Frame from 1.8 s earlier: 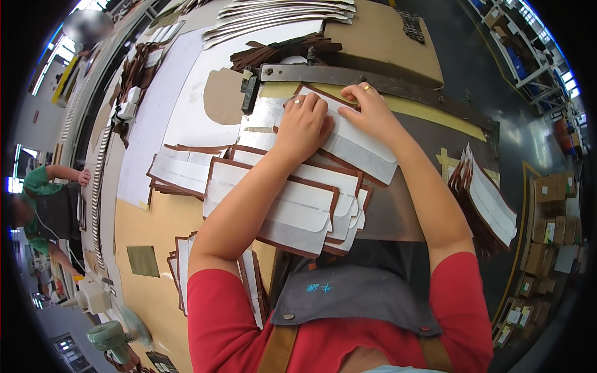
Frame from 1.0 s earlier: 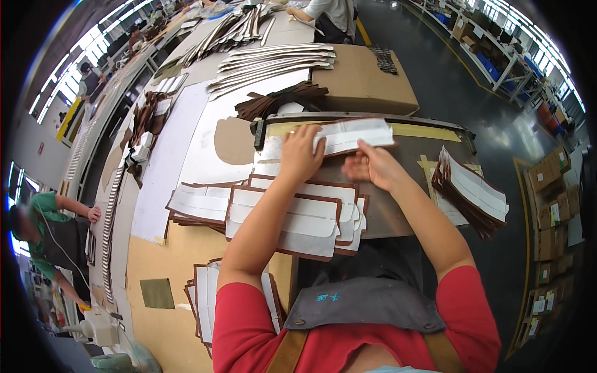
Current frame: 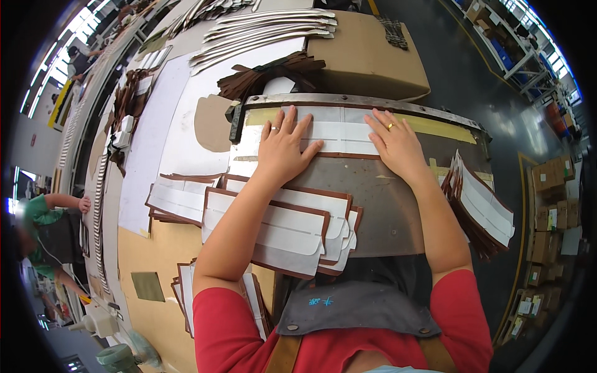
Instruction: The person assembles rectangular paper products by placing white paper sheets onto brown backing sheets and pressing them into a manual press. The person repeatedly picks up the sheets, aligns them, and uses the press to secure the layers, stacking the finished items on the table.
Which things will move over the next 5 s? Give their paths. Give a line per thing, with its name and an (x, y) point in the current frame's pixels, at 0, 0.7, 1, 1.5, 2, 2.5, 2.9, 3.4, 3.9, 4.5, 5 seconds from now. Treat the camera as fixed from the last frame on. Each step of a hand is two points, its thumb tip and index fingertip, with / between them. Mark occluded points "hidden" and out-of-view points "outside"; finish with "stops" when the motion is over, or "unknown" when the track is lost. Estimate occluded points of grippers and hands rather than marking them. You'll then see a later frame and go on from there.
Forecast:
white sheet with brown border: (340, 132) (339, 139) (337, 137) (338, 139) (343, 139) (475, 166) (483, 208) stops
white sheet with brown border: (269, 233) (269, 233) (269, 233) (269, 233) (269, 233) (269, 233) (269, 233) (285, 212) (275, 214) (293, 214) (296, 211)
left hand: (320, 143)/(308, 115) (316, 146)/(309, 122) (316, 148)/(310, 125) (309, 134)/(291, 112) (307, 133)/(288, 111) (287, 98)/(275, 86) (295, 62)/(286, 57) (294, 222)/(292, 212) (329, 250)/(330, 225) (323, 200)/(324, 170) (320, 189)/(321, 177)
right hand: (373, 134)/(370, 118) (374, 142)/(369, 126) (367, 133)/(363, 119) (318, 122)/(308, 114) (404, 129)/(410, 129) (530, 193)/(527, 189) (466, 206)/(467, 198) (341, 202)/(343, 184) (346, 189)/(345, 177) (357, 201)/(350, 178) (344, 182)/(349, 179)

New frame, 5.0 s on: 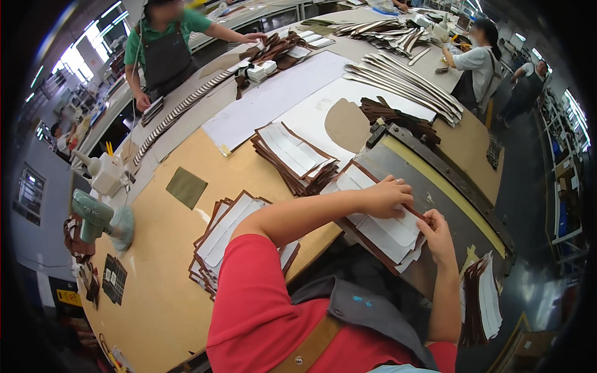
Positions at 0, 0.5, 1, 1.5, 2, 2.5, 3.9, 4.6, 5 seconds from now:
white sheet with brown border: (381, 216) (389, 127) (414, 194) (424, 204) (421, 186) (404, 190) (411, 193) stops
white sheet with brown border: (294, 149) (294, 149) (294, 149) (294, 149) (294, 149) (294, 149) (221, 154) stops
left hand: (399, 217)/(405, 209) (354, 113)/(349, 103) (444, 202)/(445, 197) (410, 176)/(414, 165) (397, 147)/(398, 143) (372, 166)/(373, 152) (204, 162)/(197, 160) (229, 154)/(228, 143) (212, 177)/(213, 169)
right hand: (418, 221)/(421, 222) (396, 248)/(400, 231) (473, 220)/(470, 204) (484, 214)/(481, 207) (488, 196)/(483, 190) (453, 208)/(450, 205) (454, 203)/(451, 201) (456, 207)/(453, 205) (456, 207)/(453, 204)

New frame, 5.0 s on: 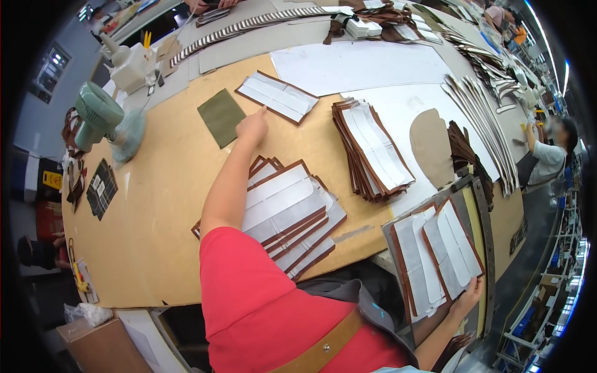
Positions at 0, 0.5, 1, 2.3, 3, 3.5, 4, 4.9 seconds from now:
white sheet with brown border: (453, 248) (450, 248) (448, 249) (448, 245) (463, 251) (464, 250) (465, 253) (457, 251)
white sheet with brown border: (277, 96) (276, 98) (276, 96) (377, 146) stops
left hand: (258, 117)/(263, 107) (241, 90)/(236, 86) (299, 118)/(303, 116) (361, 172)/(374, 169) (459, 233)/(469, 220) (459, 238)/(470, 224) (459, 238)/(470, 227) (458, 223)/(472, 213)
right hand: (474, 277)/(473, 272) (472, 277)/(471, 272) (473, 278)/(470, 274) (477, 278)/(476, 271) (479, 276)/(482, 274) (471, 276)/(480, 270) (467, 280)/(476, 273) (468, 244)/(475, 235)

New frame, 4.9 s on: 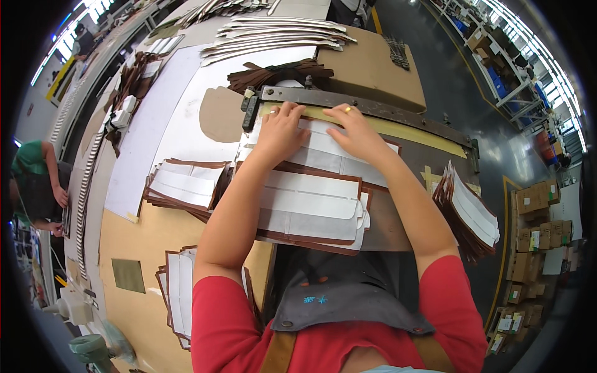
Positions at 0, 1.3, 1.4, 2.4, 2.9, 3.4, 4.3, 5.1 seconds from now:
white sheet with brown border: (334, 147) (345, 162) (345, 162) (343, 160) (376, 143) (362, 137) (318, 262) (313, 271)
left hand: (305, 131)/(303, 110) (312, 137)/(301, 119) (312, 136)/(301, 117) (314, 121)/(314, 123) (344, 98)/(348, 93) (294, 61)/(297, 59) (289, 245)/(288, 244) (300, 254)/(298, 249)
right hand: (333, 131)/(329, 117) (328, 136)/(324, 122) (329, 134)/(325, 120) (328, 124)/(330, 117) (364, 100)/(371, 93) (313, 197)/(316, 174) (347, 228)/(344, 222) (313, 250)/(317, 249)

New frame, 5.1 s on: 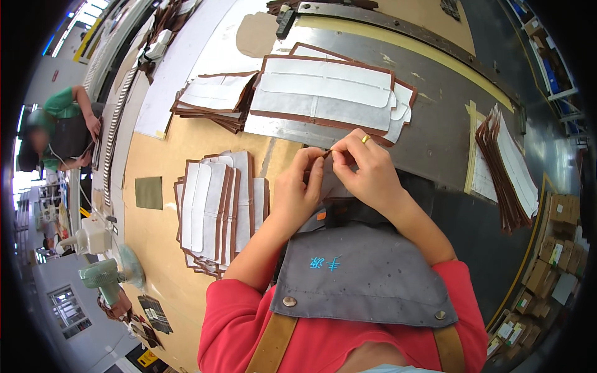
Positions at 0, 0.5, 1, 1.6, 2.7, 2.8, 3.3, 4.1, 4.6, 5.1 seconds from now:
white sheet with brown border: (334, 182) (330, 175) (327, 173) (325, 177) (338, 177) (337, 173) (331, 161) (410, 65) (393, 51) (395, 49)
left hand: (323, 161)/(321, 155) (319, 158)/(318, 152) (318, 154)/(317, 151) (316, 157)/(316, 154) (324, 154)/(322, 151) (320, 150)/(318, 147) (261, 113)/(262, 109) (374, 74)/(373, 57) (366, 57)/(362, 37) (366, 57)/(364, 37)
right hand: (337, 156)/(341, 155) (334, 156)/(340, 154) (331, 151)/(338, 151) (329, 159)/(333, 155) (334, 147)/(333, 146) (336, 144)/(333, 142) (372, 158)/(373, 153) (435, 76)/(434, 69) (419, 70)/(415, 55) (419, 70)/(419, 54)

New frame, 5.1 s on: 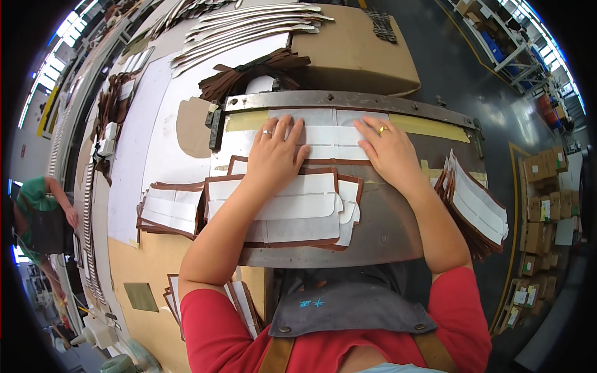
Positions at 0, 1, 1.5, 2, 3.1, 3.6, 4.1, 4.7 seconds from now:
white sheet with brown border: (333, 136) (329, 139) (335, 138) (338, 133) (479, 199) stops
white sheet with brown border: (275, 207) (275, 207) (275, 207) (275, 207) (273, 206) (272, 202) (363, 265) (308, 176)
left hand: (305, 146)/(299, 121) (302, 145)/(291, 121) (298, 133)/(283, 111) (294, 129)/(282, 108) (306, 253)/(312, 241) (290, 167)/(282, 151) (291, 178)/(289, 161) (282, 217)/(278, 205)
right hand: (363, 143)/(360, 124) (303, 121)/(295, 109) (368, 124)/(361, 117) (394, 131)/(397, 129) (335, 175)/(335, 158) (335, 178)/(332, 175) (446, 216)/(456, 208) (391, 124)/(393, 98)

